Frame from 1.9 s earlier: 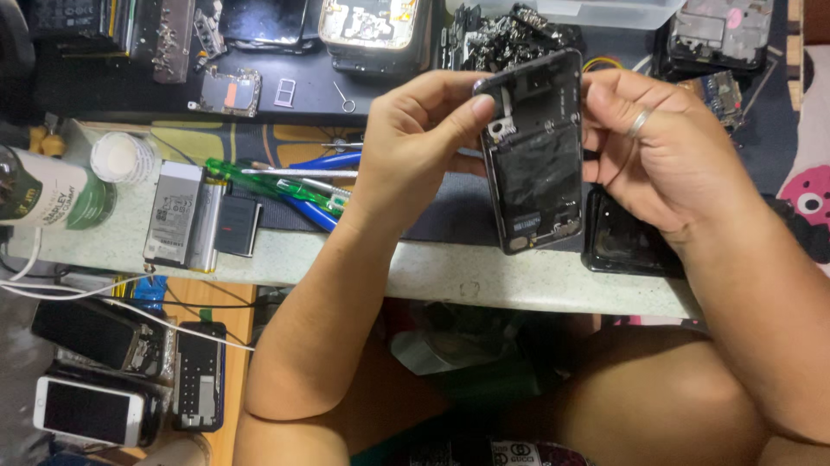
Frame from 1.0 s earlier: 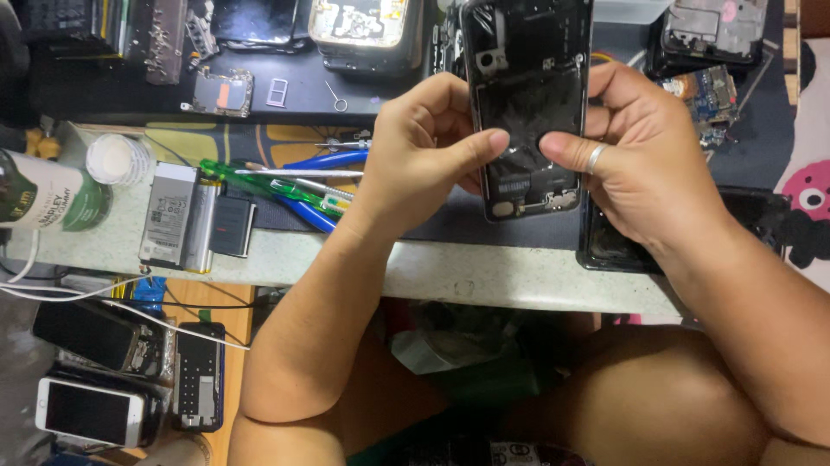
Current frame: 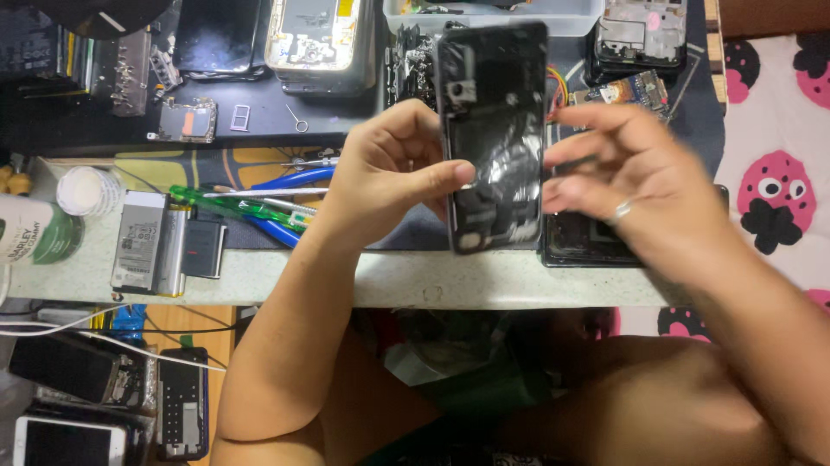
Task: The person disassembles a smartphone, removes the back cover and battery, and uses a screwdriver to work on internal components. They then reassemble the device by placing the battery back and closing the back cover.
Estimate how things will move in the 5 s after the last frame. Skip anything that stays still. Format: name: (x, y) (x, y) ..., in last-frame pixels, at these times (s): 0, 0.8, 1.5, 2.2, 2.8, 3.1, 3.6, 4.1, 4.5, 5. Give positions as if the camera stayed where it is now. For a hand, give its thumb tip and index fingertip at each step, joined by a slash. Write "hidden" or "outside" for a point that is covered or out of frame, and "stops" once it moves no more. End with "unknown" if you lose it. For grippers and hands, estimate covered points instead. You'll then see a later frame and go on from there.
black stripped phone chassis: (493, 136) (480, 131) outside outside (638, 37) stops
blue-purple back cover with black inner side: (610, 233) (610, 233) (610, 233) (610, 233) (610, 233) (629, 238) (742, 148) (597, 85) (419, 97) (445, 47)
left hand: (462, 170)/(447, 152) (450, 140)/(449, 130) (460, 133)/(465, 117) (465, 141)/(468, 130) (398, 99)/(399, 102) (404, 98)/(405, 103) (407, 109)/(407, 108) (486, 190)/(469, 141) (477, 162)/(470, 145) (392, 113)/(399, 117)
right hand: (574, 193)/(569, 127) (542, 175)/(538, 123) outside outside (664, 256)/(662, 164) (645, 274)/(643, 177) (711, 183)/(710, 146) (660, 77)/(606, 69) (653, 62)/(589, 43) (539, 121)/(524, 113)

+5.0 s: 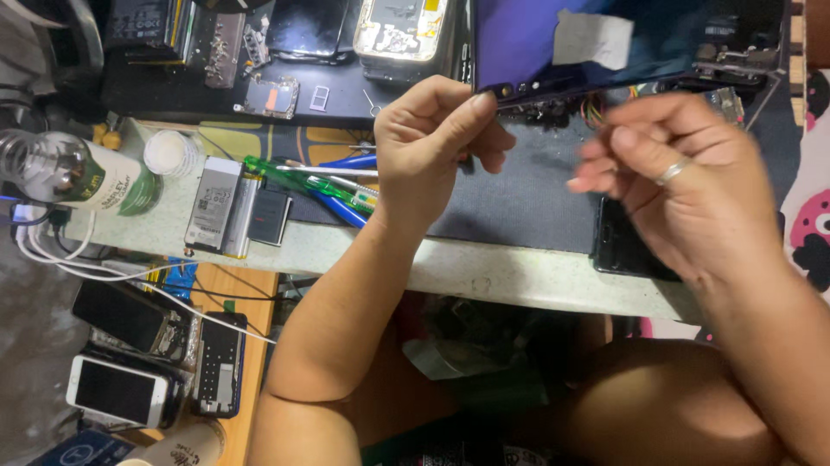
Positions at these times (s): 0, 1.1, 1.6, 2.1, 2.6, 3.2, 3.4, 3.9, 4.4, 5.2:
blue-purple back cover with black inner side: (590, 41) outside (734, 19) (745, 24) (755, 30) stops
black smartphone body with green circuit board: (642, 243) (642, 243) (642, 243) (642, 243) (698, 273) (555, 132) (580, 102) (578, 125) (591, 132) (604, 113)
left hand: (484, 104)/(488, 108) (535, 112)/(536, 105) (544, 123)/(538, 123) (529, 112)/(529, 114) (498, 101)/(496, 101) (514, 118)/(518, 93) (557, 176)/(534, 64) (555, 156)/(569, 114) (553, 155)/(575, 119) (563, 157)/(568, 101)
right hand: (631, 130)/(615, 120) (737, 82)/(770, 23) (714, 135)/(731, 69) (708, 269)/(717, 185) (676, 269)/(685, 231) (568, 154)/(591, 110) (577, 147)/(609, 85) (582, 140)/(631, 72) (585, 152)/(649, 69) (595, 152)/(665, 39)

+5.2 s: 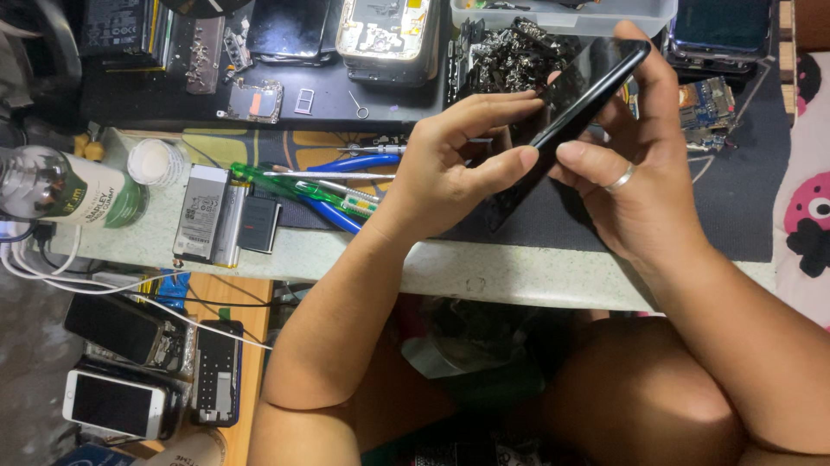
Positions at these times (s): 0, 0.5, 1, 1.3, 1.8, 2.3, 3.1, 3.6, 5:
black smartphone body with green circuit board: (560, 119) (540, 110) (522, 118) (519, 117) (505, 115) (476, 105) (485, 97) (492, 96) (473, 103)
black phone rear housing with orange tab: (571, 140) (565, 145) (565, 152) (567, 152) (586, 153) (602, 134) (618, 114) (620, 111) (713, 158)
silver Samsung battery: hidden hidden hidden hidden hidden (475, 93) (478, 84) (482, 88) (457, 93)
left hand: (533, 159)/(536, 102) (513, 141)/(521, 106) (509, 132)/(517, 123) (506, 130)/(514, 124) (488, 118)/(505, 117) (436, 86)/(475, 97) (438, 91)/(499, 68) (463, 104)/(487, 81) (450, 99)/(465, 69)
right hand: (565, 152)/(629, 36) (585, 149)/(591, 45) (586, 135)/(566, 68) (588, 137)/(561, 82) (609, 132)/(562, 77) (659, 102)/(571, 72) (689, 72)/(588, 57) (695, 69)/(595, 49) (743, 175)/(815, 106)

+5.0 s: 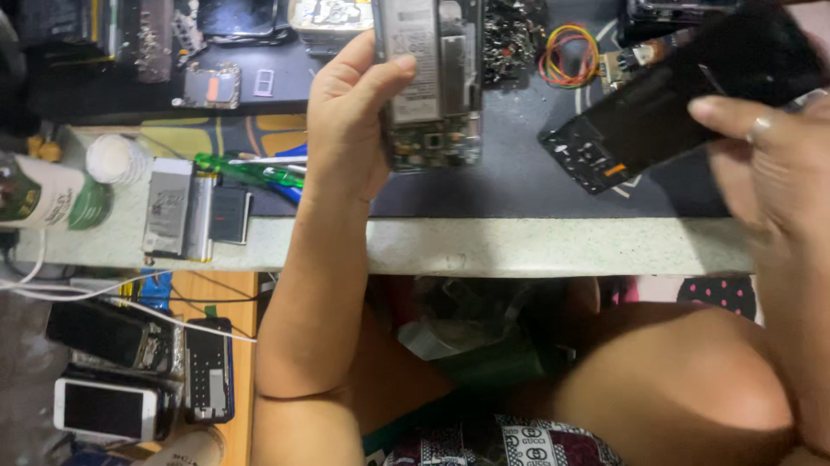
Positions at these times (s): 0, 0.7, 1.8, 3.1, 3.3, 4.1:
black smartphone body with green circuit board: (431, 65) (447, 70) (485, 193) (441, 208) stops
black phone rear housing with orange tab: (681, 101) (649, 183) hidden hidden hidden hidden
silver Samsung battery: (412, 54) (430, 65) (477, 177) (441, 193) stops
left hand: (405, 60)/(418, 29) (427, 76)/(434, 50) (389, 107)/(387, 71) (285, 207)/(270, 197) (293, 209)/(280, 199) (301, 214)/(285, 203)
right hand: (712, 114)/(777, 34) (678, 182)/(728, 120) (536, 228)/(509, 138) (494, 247)/(467, 157) (492, 247)/(465, 159) (487, 246)/(469, 160)

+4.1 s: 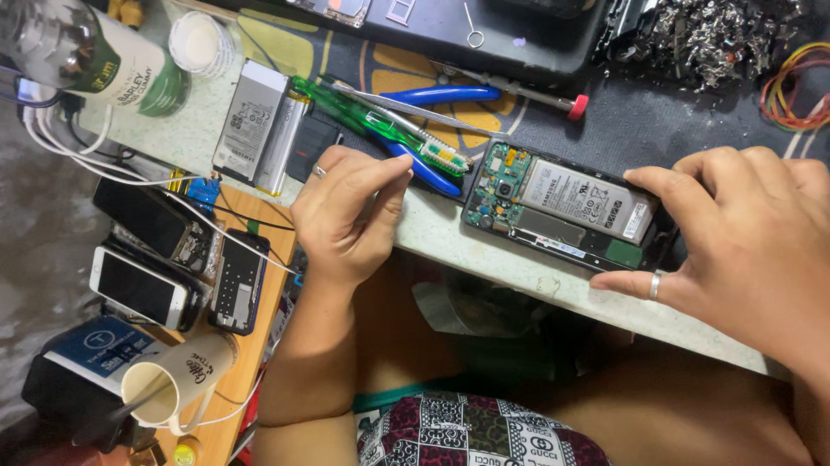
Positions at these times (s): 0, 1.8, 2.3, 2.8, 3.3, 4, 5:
left hand: (411, 172)/(402, 158) (507, 155)/(502, 159) (516, 158)/(502, 160) (515, 156)/(501, 160) (527, 175)/(537, 149) (545, 279)/(538, 254) (540, 268)/(534, 249)
right hand: (603, 279)/(637, 173) (828, 155)/(815, 162) (824, 150)/outside (820, 161)/outside (779, 172)/outside (635, 285)/(642, 183) (626, 285)/(623, 190)

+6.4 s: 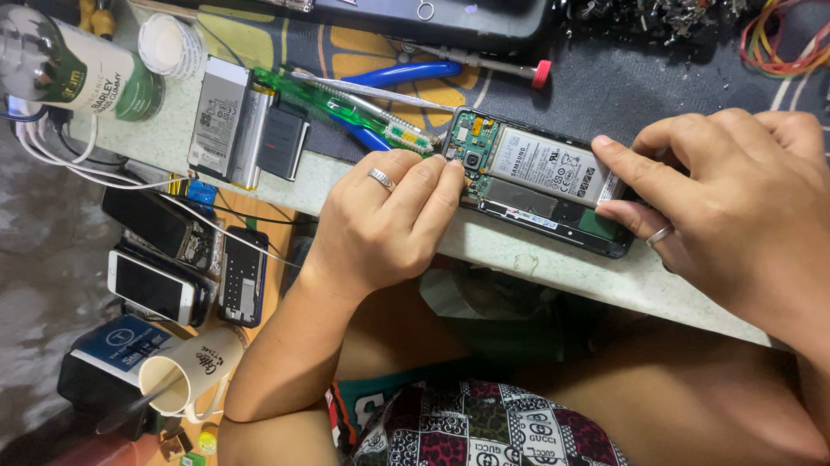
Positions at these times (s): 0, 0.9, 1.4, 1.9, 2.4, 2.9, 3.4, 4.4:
silver Samsung battery: (554, 167) (554, 167) (554, 167) (554, 167) (554, 167) (559, 164) (670, 86) (576, 192)
left hand: (443, 190)/(452, 160) (448, 201)/(463, 164) (442, 197)/(462, 159) (447, 202)/(456, 178) (464, 194)/(467, 171) (477, 196)/(485, 180) (553, 217)/(524, 179) (548, 236)/(567, 207)
right hand: (604, 209)/(602, 150) (605, 204)/(604, 147) (602, 208)/(603, 149) (598, 245)/(604, 143) (592, 244)/(604, 141) (588, 226)/(606, 145) (612, 185)/(678, 123) (603, 234)/(586, 238)

